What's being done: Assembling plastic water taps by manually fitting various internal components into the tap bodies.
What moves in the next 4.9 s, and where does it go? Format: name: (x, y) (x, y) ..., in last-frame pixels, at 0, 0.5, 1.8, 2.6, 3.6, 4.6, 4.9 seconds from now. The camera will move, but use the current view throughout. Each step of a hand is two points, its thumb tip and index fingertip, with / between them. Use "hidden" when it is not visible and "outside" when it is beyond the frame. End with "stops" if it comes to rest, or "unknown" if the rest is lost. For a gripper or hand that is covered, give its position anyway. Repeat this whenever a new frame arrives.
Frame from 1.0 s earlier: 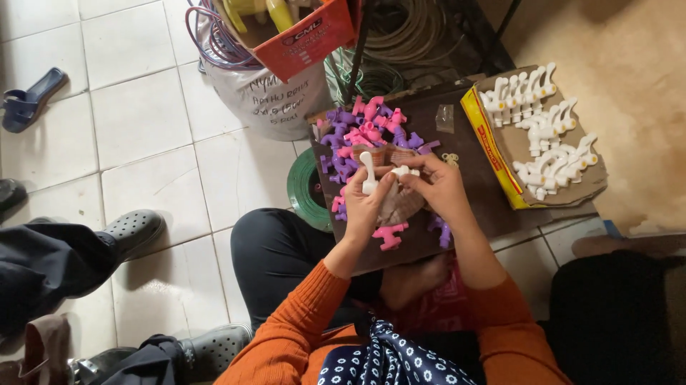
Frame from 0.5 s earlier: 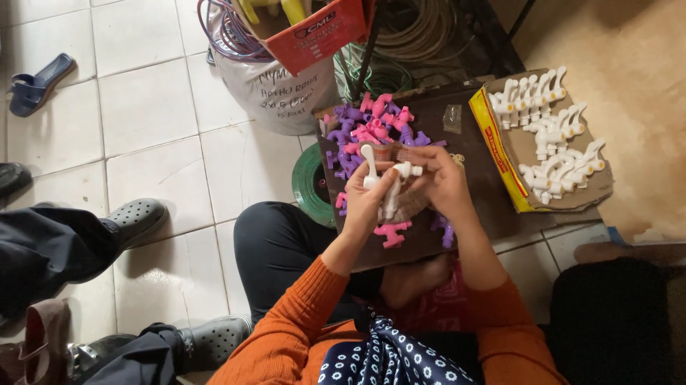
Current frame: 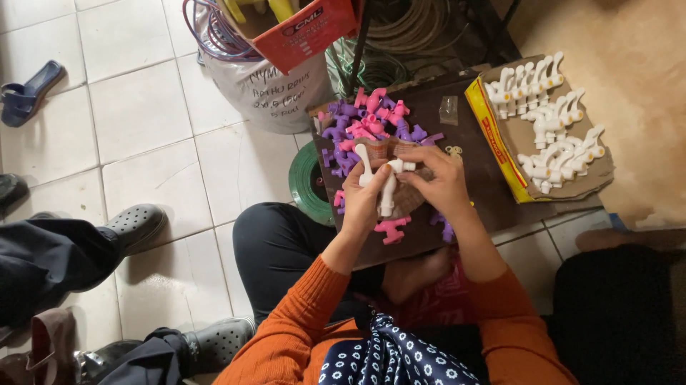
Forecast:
small white threaded tap connector: (408, 166) (402, 161) hidden hidden (411, 145) (378, 160) (379, 161)
left hand: (393, 163)/(386, 159) (388, 162)/(380, 161) (380, 162)/(386, 163) (381, 170)/(389, 171) (372, 164)/(381, 163) (373, 159)/(383, 161) (377, 162)/(387, 165)
right hand: (393, 174)/(397, 154) (389, 172)/(393, 156) (453, 147)/(456, 144) (373, 172)/(376, 160) (404, 155)/(406, 137) (374, 167)/(375, 158) (377, 167)/(379, 157)

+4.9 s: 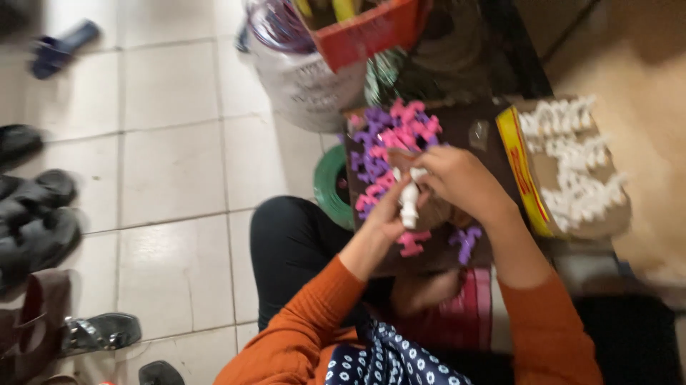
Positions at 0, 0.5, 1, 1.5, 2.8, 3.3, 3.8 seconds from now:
white plastic tap with lever handle: (408, 198) (412, 194) (411, 192) (410, 193) (411, 176) (475, 182) (579, 185)
left hand: (408, 174)/(415, 179) (412, 170)/(417, 174) (410, 169)/(416, 173) (412, 167)/(416, 173) (425, 193)/(410, 161) (469, 205)/(460, 166) (431, 195)/(430, 178)
right hand: (416, 179)/(421, 170) (419, 177)/(416, 171) (420, 185)/(414, 173) (415, 181)/(412, 166) (436, 156)/(452, 143) (487, 179)/(484, 172) (560, 183)/(563, 185)

